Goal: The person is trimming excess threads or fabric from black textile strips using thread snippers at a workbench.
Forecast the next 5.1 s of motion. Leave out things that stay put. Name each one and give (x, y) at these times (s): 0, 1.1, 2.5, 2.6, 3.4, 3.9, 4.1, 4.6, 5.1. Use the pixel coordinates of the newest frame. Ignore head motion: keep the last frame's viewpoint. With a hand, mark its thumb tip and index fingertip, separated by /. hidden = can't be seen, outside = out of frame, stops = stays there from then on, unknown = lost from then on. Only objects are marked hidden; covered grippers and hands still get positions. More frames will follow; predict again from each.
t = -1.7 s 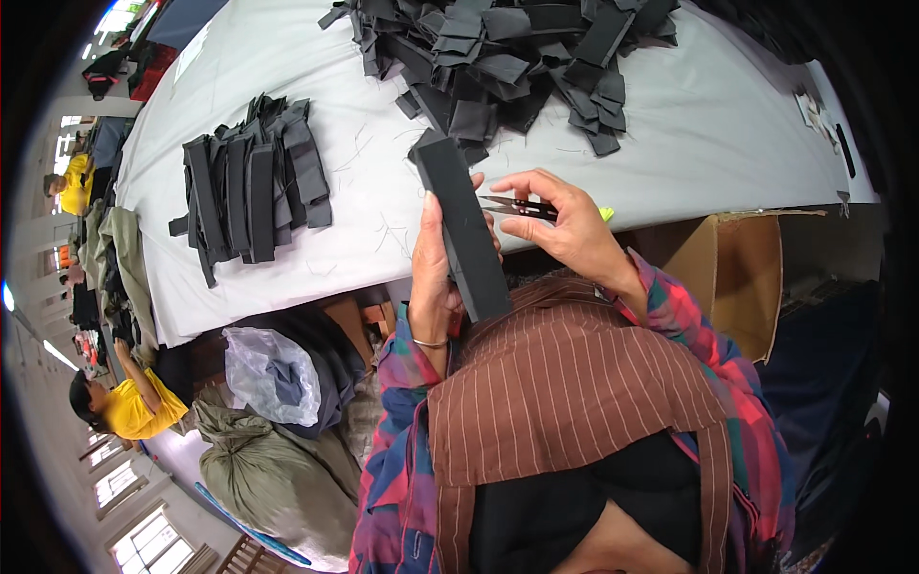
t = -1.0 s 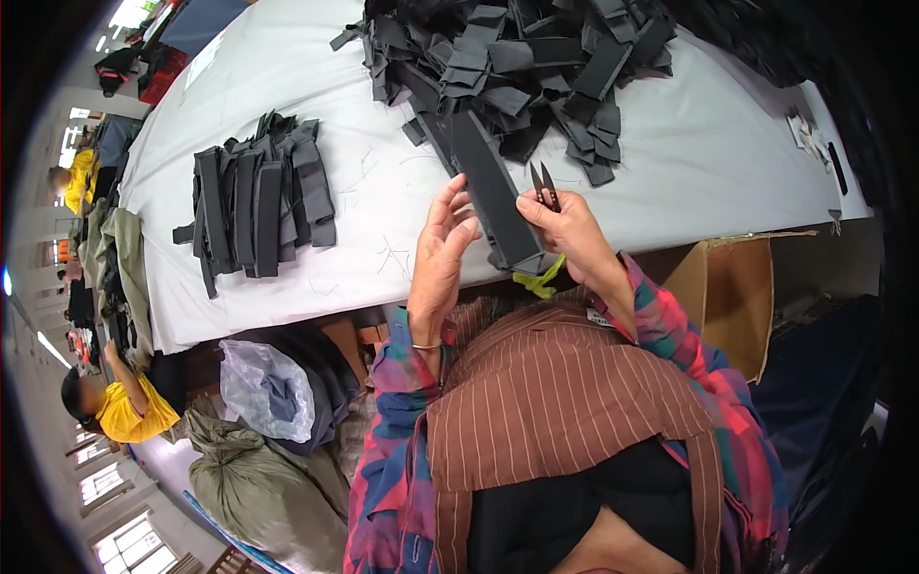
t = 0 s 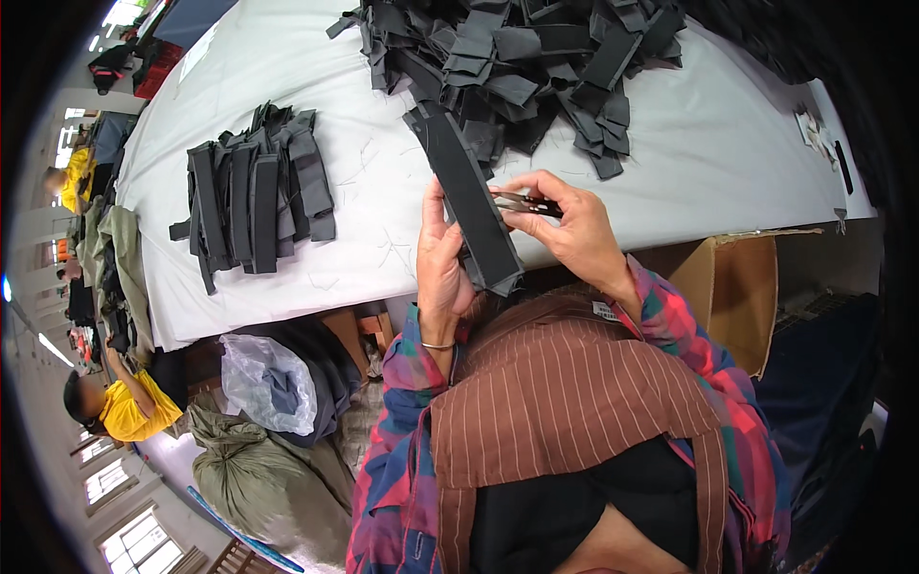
black fabric strip: (468, 198) (490, 223) (505, 235) (514, 242) (467, 230) (476, 232) (482, 237) (467, 239) (464, 250)
thread snippers with green cord: (528, 205) (525, 183) (528, 167) (519, 170) (541, 232) (527, 250) (547, 203) (552, 201) (527, 267)
left hand: (468, 212)/(453, 170) (492, 240)/(499, 211) (482, 260)/(502, 217) (491, 261)/(509, 222) (450, 220)/(478, 208) (456, 218)/(482, 213) (469, 226)/(498, 220) (460, 228)/(480, 221) (451, 280)/(472, 216)
right hand: (511, 210)/(511, 198) (526, 187)/(527, 172) (524, 170)/(528, 160) (519, 169)/(521, 162) (530, 243)/(523, 212) (530, 254)/(520, 237) (538, 213)/(537, 194) (520, 225)/(510, 181) (532, 276)/(486, 259)

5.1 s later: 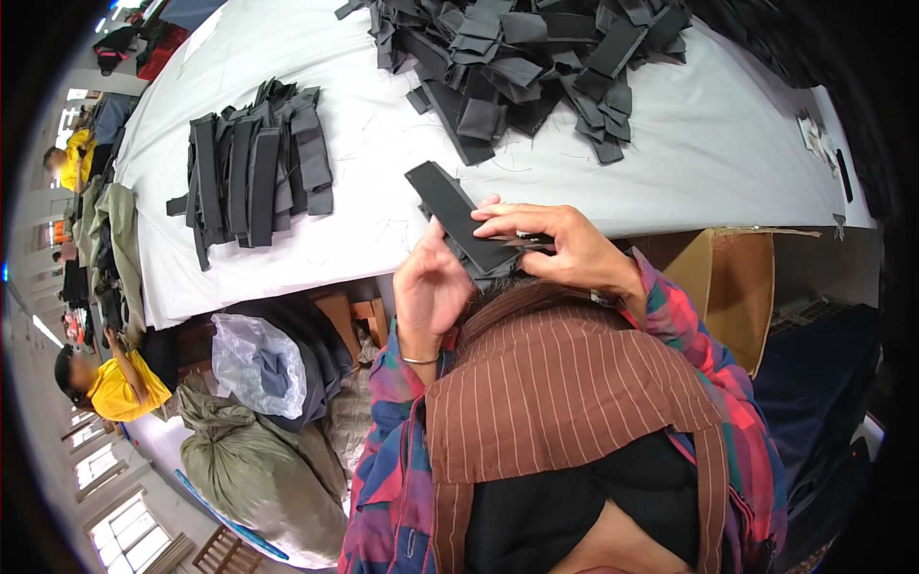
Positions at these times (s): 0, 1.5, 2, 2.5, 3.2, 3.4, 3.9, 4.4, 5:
black fabric strip: (462, 222) (511, 222) (494, 233) (501, 237) (494, 237) (497, 241) (497, 242) (505, 243) (500, 230)
thread snippers with green cord: (526, 243) (563, 165) (554, 185) (546, 221) (539, 229) (541, 230) (540, 232) (532, 225) (513, 226)
left hand: (449, 251)/(471, 191) (486, 244)/(487, 227) (491, 248)/(496, 218) (500, 260)/(504, 224) (485, 257)/(496, 224) (487, 260)/(500, 226) (487, 260)/(501, 228) (503, 259)/(509, 238) (504, 260)/(502, 245)
right hand: (530, 253)/(484, 233) (528, 177)/(526, 174) (535, 197)/(537, 171) (528, 231)/(530, 223) (539, 234)/(541, 221) (540, 236)/(543, 222) (539, 237)/(542, 224) (529, 230)/(532, 216) (519, 236)/(519, 216)

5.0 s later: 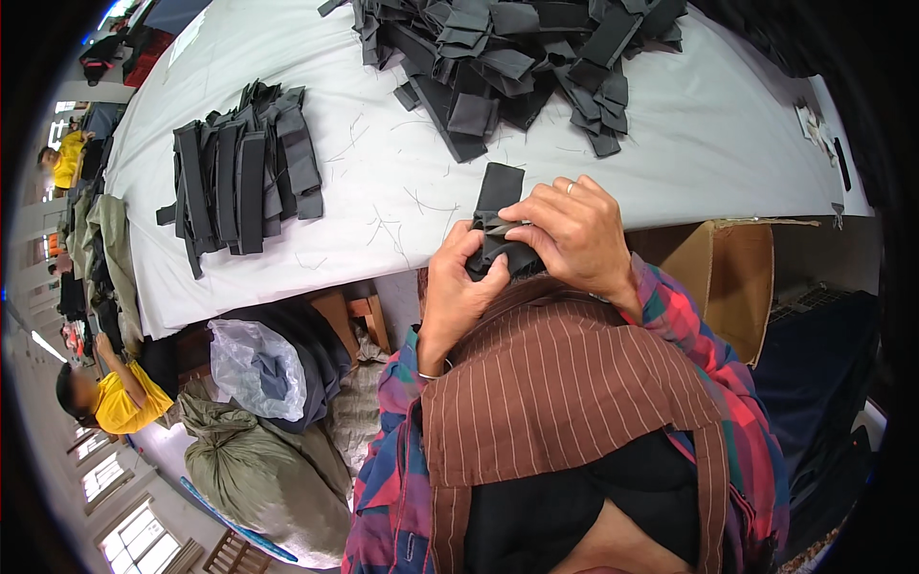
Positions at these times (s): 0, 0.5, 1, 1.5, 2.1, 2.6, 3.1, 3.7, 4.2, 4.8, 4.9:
black fabric strip: (495, 230) (491, 228) (472, 200) (490, 200) (501, 207) (504, 207) (505, 207) (499, 203) stops
thread snippers with green cord: (508, 227) (505, 227) (516, 241) (528, 264) (543, 203) (555, 246) (559, 247) (570, 240) stops
left hand: (501, 261)/(498, 244) (499, 262)/(490, 244) (470, 239)/(477, 220) (497, 217)/(472, 186) (513, 233)/(507, 208) (516, 226)/(509, 200) (512, 225)/(506, 199) (495, 230)/(492, 203) stops
right hand: (515, 236)/(514, 216) (516, 237)/(516, 219) (510, 264)/(497, 223) (545, 245)/(520, 241) (523, 216)/(526, 202) (561, 255)/(567, 244) (563, 252)/(570, 241) (569, 247)/(574, 234) (564, 241)/(571, 229) stops

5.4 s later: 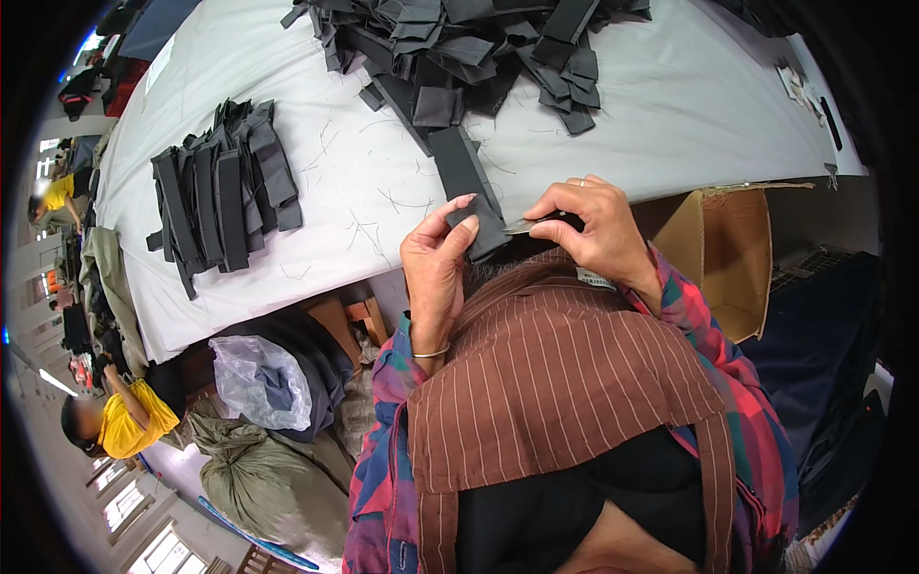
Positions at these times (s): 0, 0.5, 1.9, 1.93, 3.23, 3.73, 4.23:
black fabric strip: (470, 192) (471, 189) (475, 242) (478, 239) (469, 228) stops
thread snippers with green cord: (540, 224) (546, 217) (483, 170) (493, 163) (488, 162) (466, 172) (468, 176)
left hand: (473, 219)/(468, 194) (468, 218)/(466, 192) (441, 179)/(446, 156) (452, 178)/(452, 155) (420, 185)/(469, 175) (440, 188)/(453, 175) (440, 187)/(450, 174)
right hand: (537, 231)/(542, 217) (537, 229)/(540, 215) (471, 187)/(451, 167) (481, 187)/(456, 164) (492, 169)/(485, 152) (487, 173)/(481, 164) (486, 178)/(487, 169)

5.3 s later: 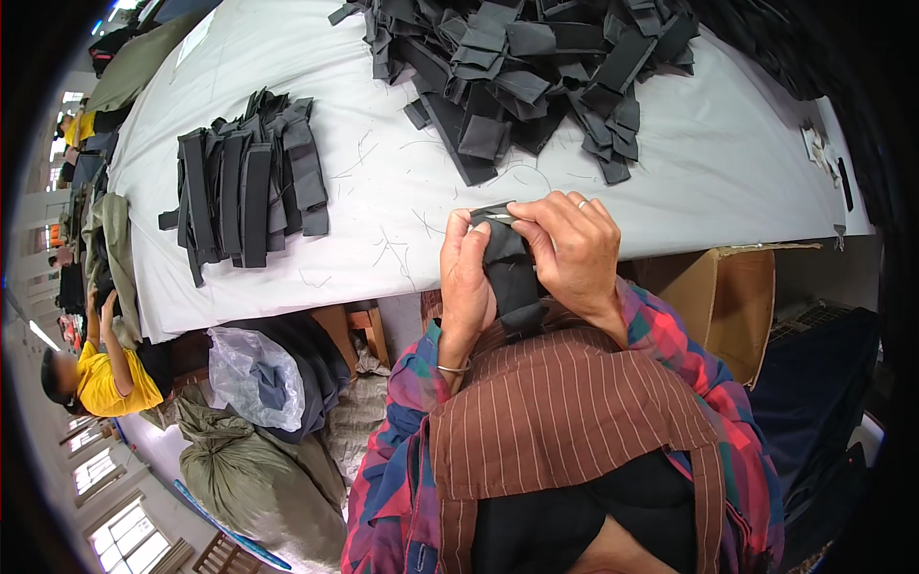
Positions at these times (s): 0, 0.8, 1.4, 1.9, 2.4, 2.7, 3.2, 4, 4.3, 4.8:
black fabric strip: (510, 270) (507, 272) (485, 262) (485, 263) (493, 272) (500, 267) (491, 274) (493, 203) (492, 190) (453, 209)
thread snippers with green cord: (505, 218) (518, 239) (522, 235) (510, 242) (481, 259) (526, 196) (558, 222) (568, 201) (556, 222) (545, 235)
left hand: (483, 224)/(488, 216) (474, 227)/(483, 197) (450, 208)/(466, 208) (444, 211)/(464, 207) (455, 213)/(470, 206) (450, 215)/(496, 208) (494, 278)/(498, 246) (510, 238)/(464, 172) (487, 206)/(480, 170) (462, 209)/(466, 209)
right hand: (518, 225)/(521, 213) (521, 241)/(508, 216) (525, 246)/(524, 227) (512, 246)/(511, 233) (491, 265)/(489, 245) (503, 222)/(498, 202) (533, 250)/(539, 243) (540, 218)/(541, 203) (544, 220)/(541, 210) (546, 229)/(532, 214)

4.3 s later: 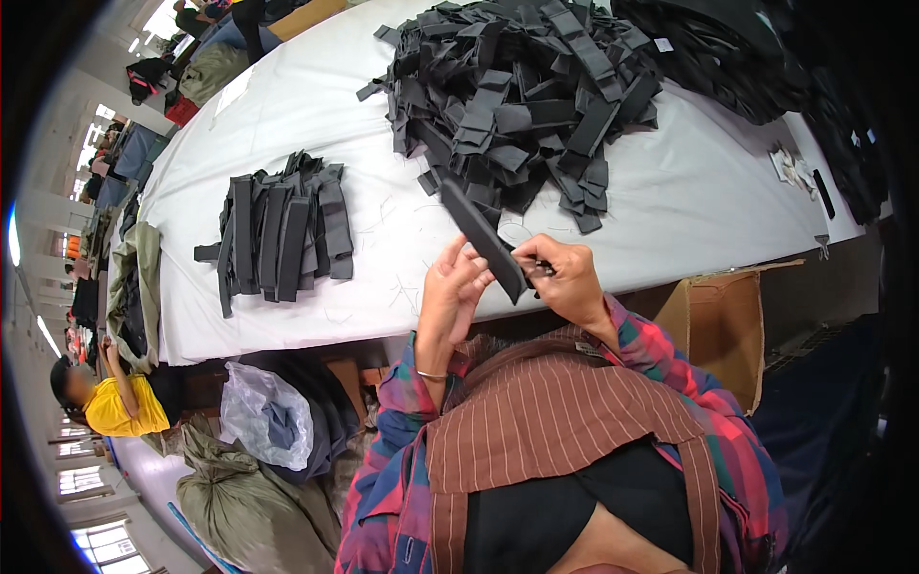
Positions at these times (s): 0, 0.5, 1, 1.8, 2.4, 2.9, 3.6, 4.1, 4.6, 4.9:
black fabric strip: (484, 241) (454, 255) (437, 258) (439, 266) (441, 270) (436, 259) (484, 287) (481, 317) (472, 332) (471, 340)
thread snippers with green cord: (534, 263) (527, 275) (532, 267) (504, 270) (490, 270) (490, 271) (498, 233) (506, 239) (507, 265) (513, 271)
left hand: (479, 253)/(476, 227) (460, 254)/(464, 256) (452, 268)/(440, 247) (470, 278)/(452, 254) (478, 287)/(451, 251) (465, 269)/(454, 250) (486, 277)/(452, 243) (490, 302)/(482, 249) (478, 327)/(495, 271) (477, 334)/(495, 280)
right hand: (525, 262)/(522, 253) (528, 271)/(515, 258) (527, 273)/(524, 255) (509, 279)/(507, 263) (502, 274)/(494, 261) (500, 273)/(502, 266) (499, 237)/(498, 226) (515, 236)/(511, 223) (519, 264)/(513, 252) (526, 271)/(516, 257)

